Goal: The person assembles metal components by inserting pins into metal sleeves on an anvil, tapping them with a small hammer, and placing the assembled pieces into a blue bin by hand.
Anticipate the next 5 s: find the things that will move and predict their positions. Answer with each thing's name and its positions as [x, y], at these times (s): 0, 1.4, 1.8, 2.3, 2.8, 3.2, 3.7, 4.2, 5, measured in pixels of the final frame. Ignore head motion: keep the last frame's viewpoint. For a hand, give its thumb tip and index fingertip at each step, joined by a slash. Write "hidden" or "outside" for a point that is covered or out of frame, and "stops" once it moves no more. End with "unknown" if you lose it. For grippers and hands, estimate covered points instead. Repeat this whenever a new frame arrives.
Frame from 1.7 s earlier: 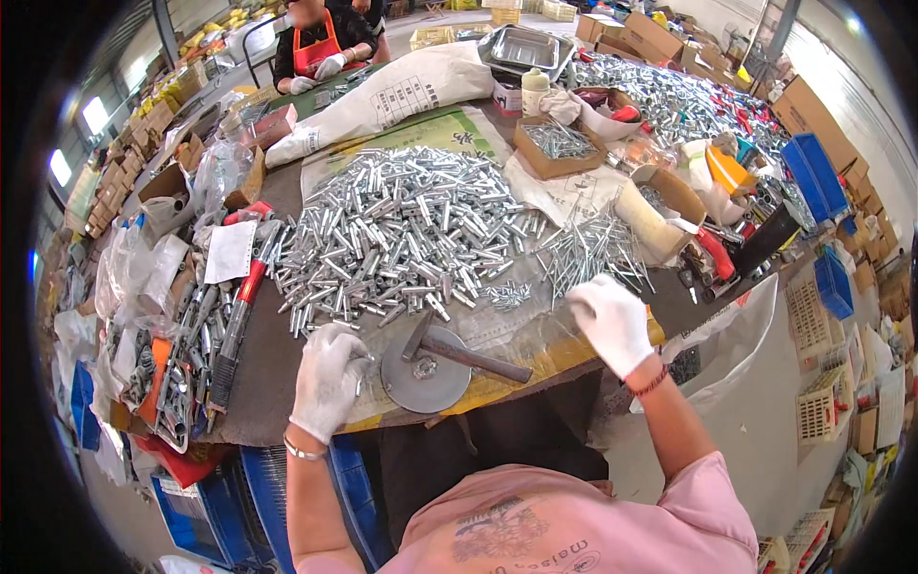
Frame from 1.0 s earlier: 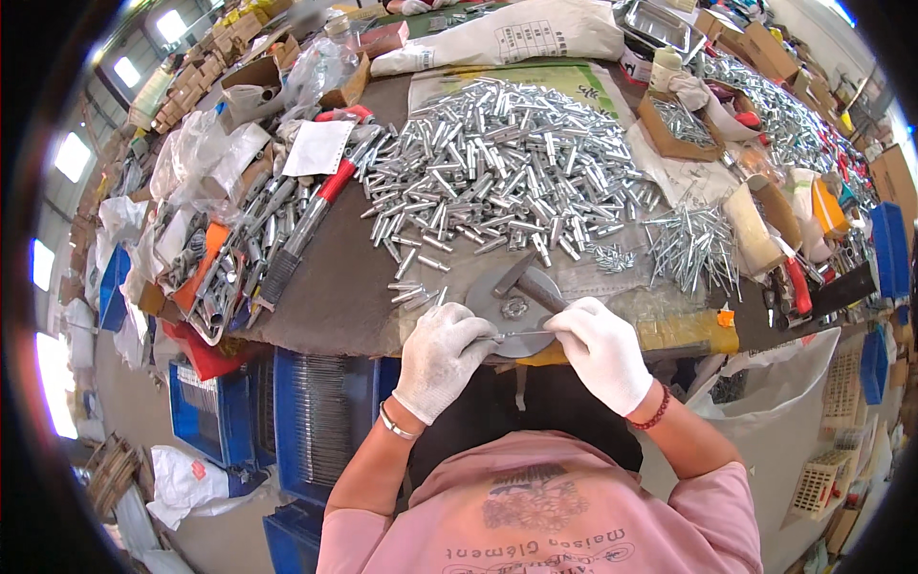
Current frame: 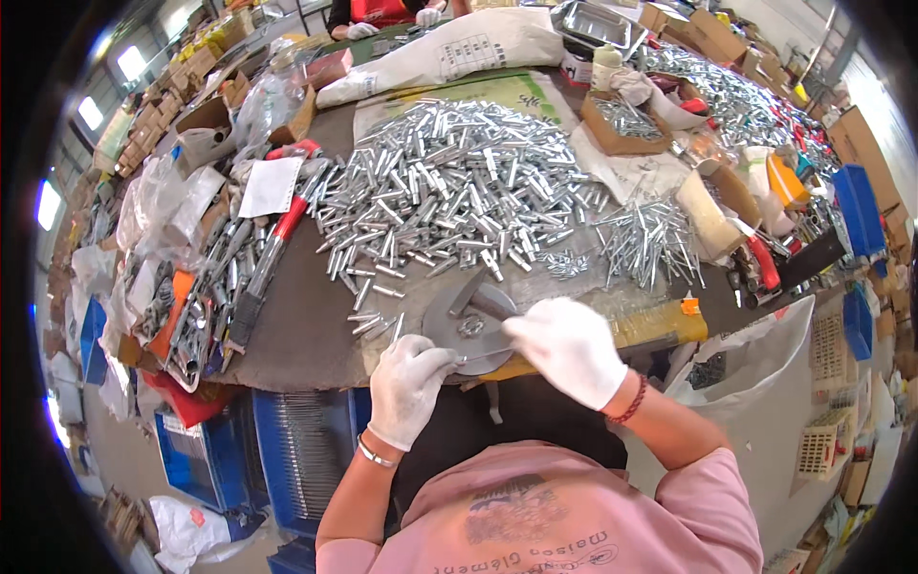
small hammer with dark handle: [492, 304] [492, 304] [492, 304] [509, 306] [500, 345] [495, 302] [510, 313] stops
silver metal sleeve: [456, 360] [463, 358] [464, 359] [465, 359] [463, 360] [462, 361] [460, 361] [455, 361] [429, 368]
thin metal pin: [488, 354] hidden hidden [498, 353] [493, 359] [488, 363] [484, 369] [479, 384] [449, 400]
left hand: [451, 369]/[452, 360] [455, 364]/[458, 355] [458, 363]/[458, 352] [459, 367]/[459, 358] [448, 367]/[455, 359] [455, 359]/[459, 348] [453, 361]/[455, 349] [450, 376]/[435, 337] [432, 393]/[407, 357]
right hand: [532, 335]/[526, 332] [474, 344]/[443, 313] [476, 350]/[449, 323] [533, 329]/[517, 298] [531, 366]/[503, 337] [503, 346]/[509, 332] [495, 378]/[499, 371] [487, 397]/[480, 398] [458, 421]/[451, 409]

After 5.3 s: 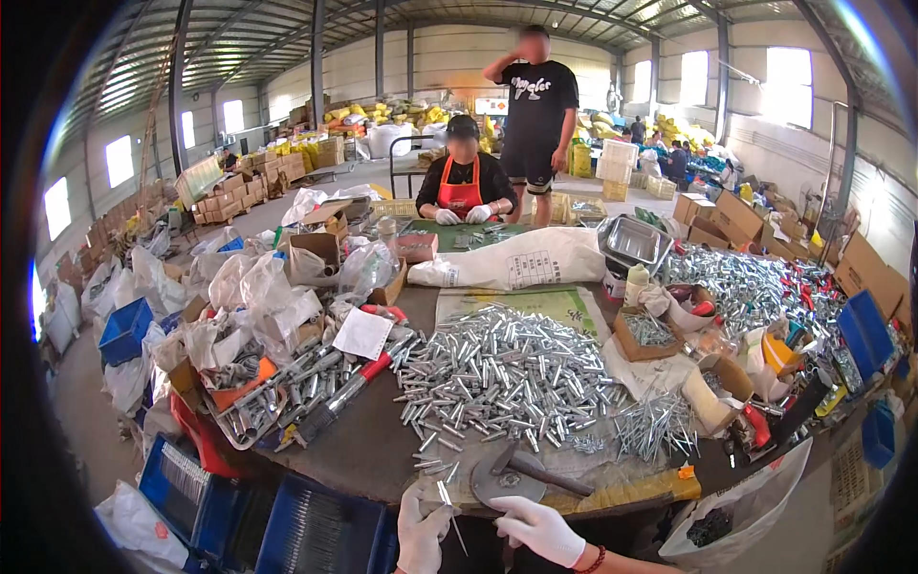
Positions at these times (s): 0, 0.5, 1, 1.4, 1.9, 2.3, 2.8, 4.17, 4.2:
silver metal sleeve: [443, 492] [446, 493] [445, 493] [441, 492] [431, 494] [429, 502] [349, 535] hidden hidden
thin metal pin: [459, 535] [460, 537] [461, 536] [456, 537] [447, 535] [446, 543] [379, 560] hidden hidden
left hand: [447, 510]/[432, 481] [448, 511]/[434, 484] [447, 511]/[433, 485] [442, 510]/[431, 485] [433, 510]/[424, 487] [431, 516]/[421, 493] [358, 543]/[343, 531] [340, 464]/[332, 457] [366, 467]/[360, 460]
right hand: [499, 522]/[492, 503] [519, 500]/[508, 489] [518, 501]/[507, 491] [518, 501]/[507, 492] [518, 500]/[505, 491] [518, 505]/[505, 496] [538, 487]/[526, 480] [528, 489]/[516, 479] [524, 498]/[512, 489]

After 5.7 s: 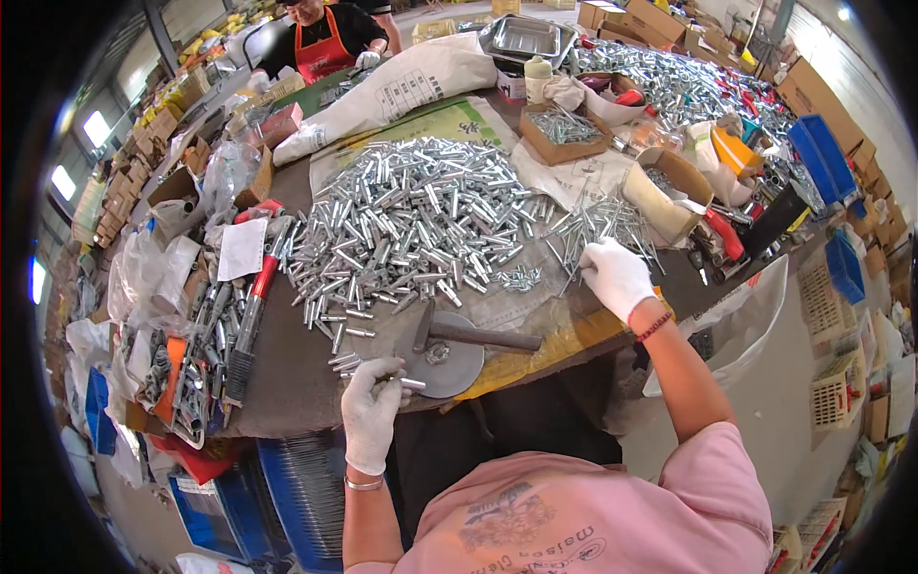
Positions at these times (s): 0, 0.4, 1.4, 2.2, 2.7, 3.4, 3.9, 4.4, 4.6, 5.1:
small hammer with dark handle: [470, 334] [470, 334] [470, 334] [470, 334] [470, 334] [470, 334] [470, 334] [473, 367] [468, 361] [459, 339]
silver metal sleeve: [410, 383] [421, 386] [430, 381] [427, 387] [430, 387] [432, 383] [433, 383] [435, 383] [432, 378] [438, 390]
thin metal pin: hidden [553, 254] [453, 373] [462, 373] [461, 374] [456, 376] [453, 377] [458, 383] [460, 385] [464, 390]
left hand: [393, 381]/[394, 362] [416, 390]/[414, 383] [428, 387]/[422, 384] [425, 397]/[422, 388] [427, 395]/[423, 388] [429, 391]/[425, 381] [430, 391]/[426, 381] [429, 391]/[427, 383] [426, 388]/[422, 379] [433, 395]/[431, 387]
right hand: [587, 269]/[588, 268] [578, 281]/[573, 280] [480, 373]/[472, 369] [498, 338]/[494, 337] [530, 291]/[533, 291] [448, 381]/[445, 379] [464, 361]/[454, 346] [507, 385]/[471, 369] [494, 373]/[462, 350] [484, 397]/[494, 386]

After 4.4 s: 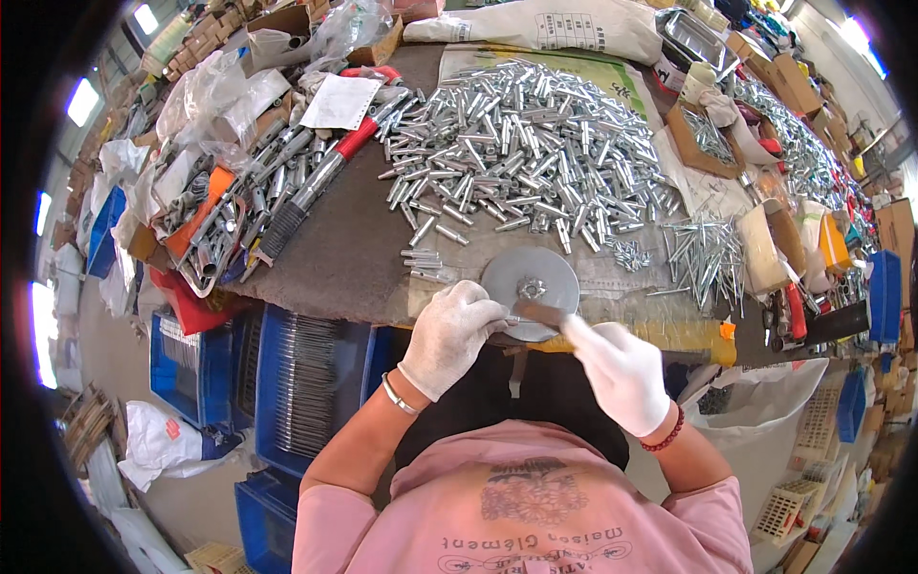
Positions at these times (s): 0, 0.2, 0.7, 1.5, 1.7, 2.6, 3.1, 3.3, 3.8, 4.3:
small hammer with dark handle: [559, 320] [558, 312] [560, 284] stops
silver metal sleeve: [508, 320] [505, 313] [506, 328] [460, 324] [377, 329] hidden hidden hidden hidden hidden
thin metal pin: [531, 329] [531, 332] [532, 339] [482, 379] [413, 372] hidden hidden hidden hidden hidden
silver metal sleeve: hidden hidden hidden hidden hidden hidden hidden [431, 279] [495, 310] [504, 315]
thin metal pin: [668, 291] [668, 291] [668, 291] [668, 291] [668, 291] [668, 291] [668, 291] [653, 293] [597, 303] [533, 317]
left hand: [496, 326]/[500, 316] [493, 321]/[496, 310] [498, 331]/[501, 321] [466, 348]/[443, 306] [384, 351]/[366, 324] [276, 357]/[270, 363] [422, 292]/[427, 285] [422, 291]/[426, 280] [485, 315]/[489, 299] [498, 320]/[499, 311]
right hand: [581, 352]/[558, 322] [575, 335]/[558, 299] [546, 354]/[560, 347] [508, 393]/[500, 351] [570, 335]/[562, 287] [567, 325]/[555, 287] [595, 328]/[594, 323] [667, 298]/[669, 297] [591, 308]/[591, 299] [561, 325]/[560, 324]

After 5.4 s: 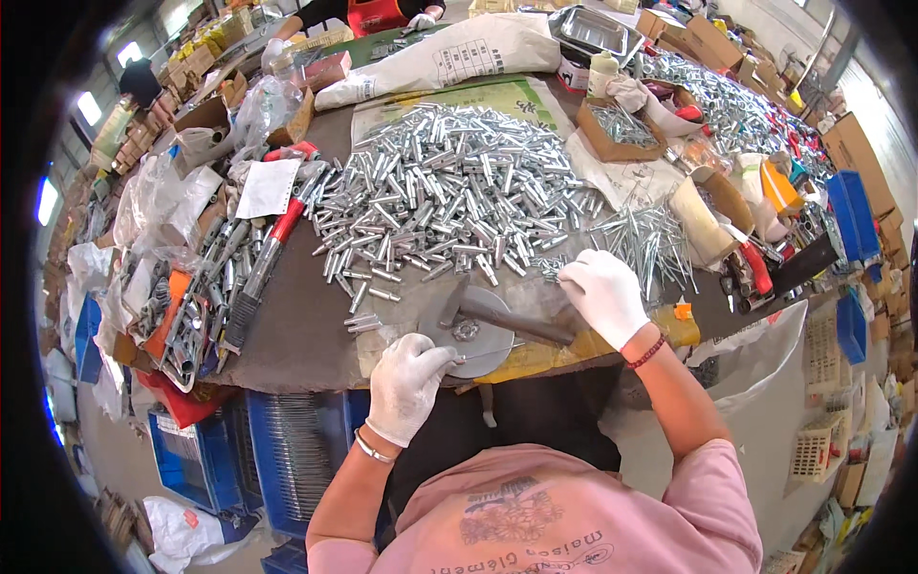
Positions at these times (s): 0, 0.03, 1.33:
right hand: [570, 282]/[570, 284] [567, 282]/[568, 284] [466, 355]/[433, 322]

